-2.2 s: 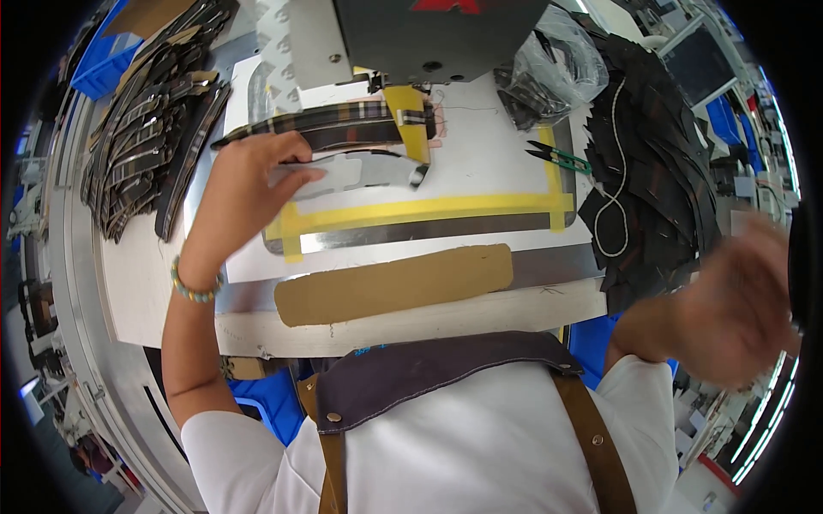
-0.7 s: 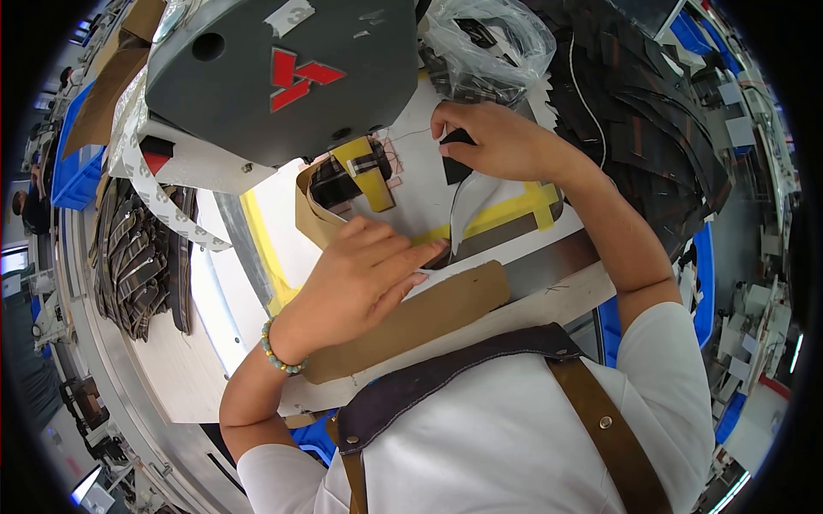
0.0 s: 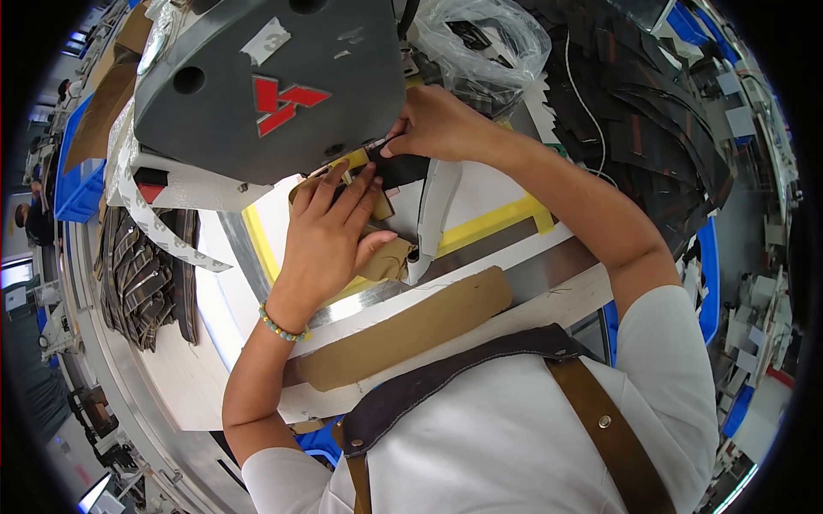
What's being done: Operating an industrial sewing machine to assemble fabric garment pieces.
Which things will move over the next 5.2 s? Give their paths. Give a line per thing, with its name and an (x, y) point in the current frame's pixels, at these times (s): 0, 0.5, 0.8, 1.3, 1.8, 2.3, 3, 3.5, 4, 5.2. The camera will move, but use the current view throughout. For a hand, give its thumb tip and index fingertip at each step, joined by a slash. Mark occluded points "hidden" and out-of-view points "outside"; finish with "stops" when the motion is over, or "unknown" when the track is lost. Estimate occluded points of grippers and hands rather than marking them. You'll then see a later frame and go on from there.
plaid fabric strip with tan backing: (383, 257) (387, 255) (394, 253) (386, 249) (377, 248) (376, 249) (369, 246) (369, 241) (362, 225) (365, 243)
black fabric strip with light grey backing: (436, 203) (436, 200) (440, 203) (431, 210) (427, 213) (423, 210) (421, 211) (418, 206) (409, 190) (412, 215)
left hand: (393, 235)/(374, 186) (394, 226)/(384, 182) (397, 223)/(388, 183) (392, 216)/(383, 180) (382, 208)/(382, 172) (384, 220)/(380, 182) (358, 219)/(365, 177) (356, 210)/(361, 174) (352, 194)/(354, 163) (353, 216)/(352, 177)
right hand: (391, 156)/(391, 138) (389, 153)/(391, 134) (390, 153)/(393, 138) (440, 163)/(404, 174) (438, 170)/(397, 184) (438, 165)/(400, 176) (434, 166)/(402, 175) (431, 163)/(399, 173) (419, 149)/(391, 157) (414, 185)/(377, 178)

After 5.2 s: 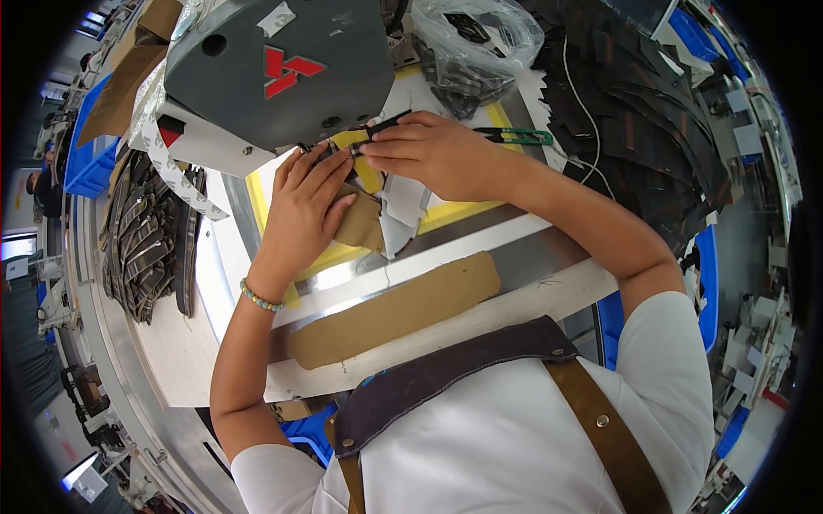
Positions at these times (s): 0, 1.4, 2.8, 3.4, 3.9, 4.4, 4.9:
left hand: (349, 197)/(350, 160) (368, 199)/(361, 163) (362, 196)/(340, 150) (360, 198)/(350, 147) (358, 191)/(345, 145) (349, 187)/(345, 146) (351, 187)/(348, 146)
right hand: (408, 171)/(373, 162) (417, 168)/(387, 149) (415, 173)/(388, 153) (413, 170)/(385, 149) (407, 162)/(382, 142) (394, 163)/(376, 145) (405, 161)/(381, 139)

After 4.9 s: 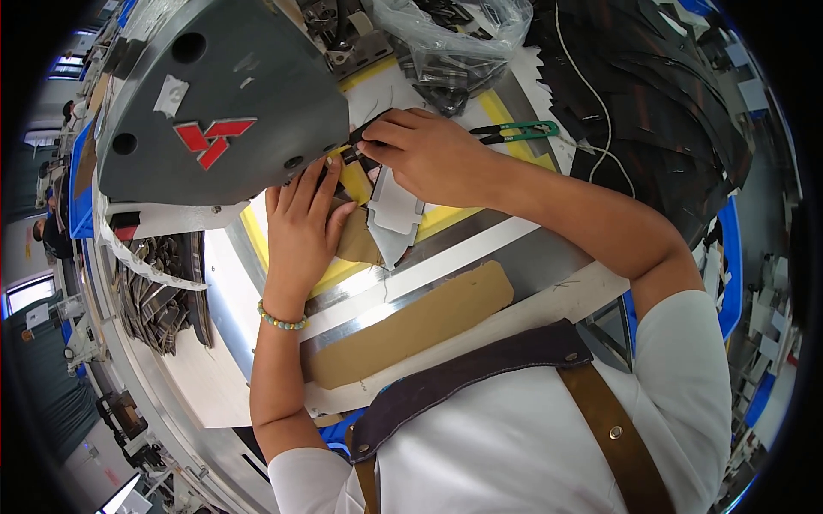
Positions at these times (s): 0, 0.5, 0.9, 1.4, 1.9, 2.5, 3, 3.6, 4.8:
plaid fabric strip with tan backing: (354, 238) (356, 236) (353, 226) (346, 211) (343, 210) (348, 228) stops
black fabric strip with light grey backing: (393, 207) (397, 203) (394, 193) (387, 174) (384, 175) (392, 201) (395, 192) stops
left hand: (346, 203)/(335, 160) (350, 203)/(337, 157) (349, 194)/(335, 154) (337, 181)/(326, 158) (332, 180)/(327, 155) (333, 191)/(331, 158) stops
right hand: (399, 167)/(368, 148) (401, 166)/(368, 146) (401, 157)/(368, 140) (391, 143)/(365, 127) (395, 137)/(372, 130) (367, 155)/(371, 130) (376, 129)/(376, 122) (371, 128)/(371, 115) (372, 128)/(363, 99)

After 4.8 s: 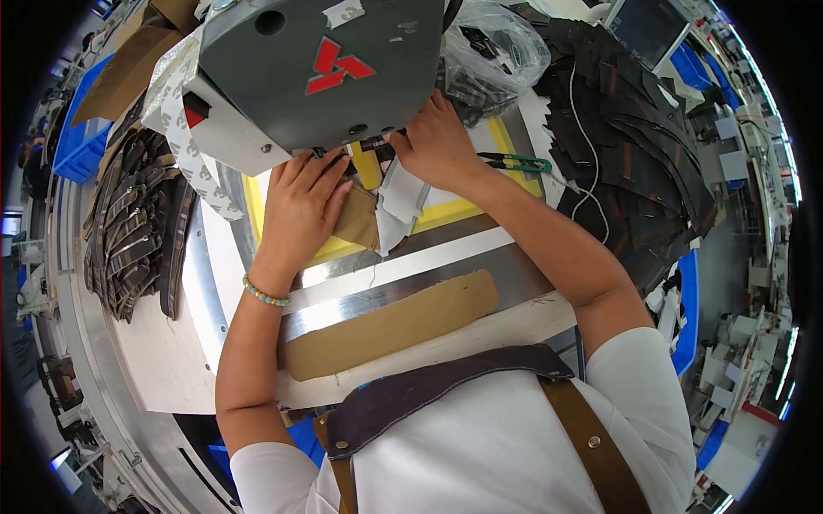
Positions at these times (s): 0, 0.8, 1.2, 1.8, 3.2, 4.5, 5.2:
plaid fabric strip with tan backing: (355, 218) (356, 223) (358, 226) (356, 223) (353, 217) (328, 207) (323, 196)
left hand: (345, 186)/(344, 162) (345, 186)/(347, 164) (345, 187)/(346, 165) (346, 187)/(343, 167) (342, 186)/(339, 165) (328, 178)/(304, 153) (200, 125)/(146, 94)
right hand: (392, 135)/(391, 107) (394, 140)/(389, 106) (393, 142)/(390, 110) (393, 140)/(390, 112) (399, 134)/(389, 130) (414, 163)/(395, 148) (419, 159)/(398, 143)

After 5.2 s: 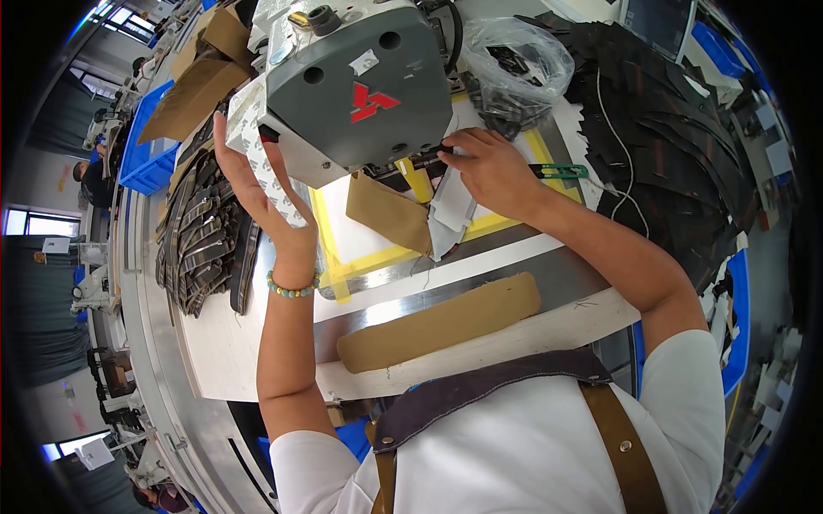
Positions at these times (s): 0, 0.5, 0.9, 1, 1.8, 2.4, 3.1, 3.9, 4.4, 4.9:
black fabric strip with light grey backing: (451, 202) (451, 203) (478, 187) stops
left hand: (271, 145)/(221, 120) (310, 185)/(275, 156) (376, 256)/(378, 249) (389, 254)/(392, 243) (424, 17)/outside outside (384, 63)/(398, 17) (444, 82)/(451, 73) (404, 63)/(414, 34) (461, 60)/(468, 28)
right hand: (467, 172)/(447, 158) (461, 171)/(441, 160) (503, 89)/(484, 74) (506, 80)/(488, 64) (624, 34)/(647, 45) (646, 33)/(672, 44) (468, 44)/(462, 37) (427, 44)/(423, 43) (566, 176)/(564, 169) (596, 150)/(591, 167)

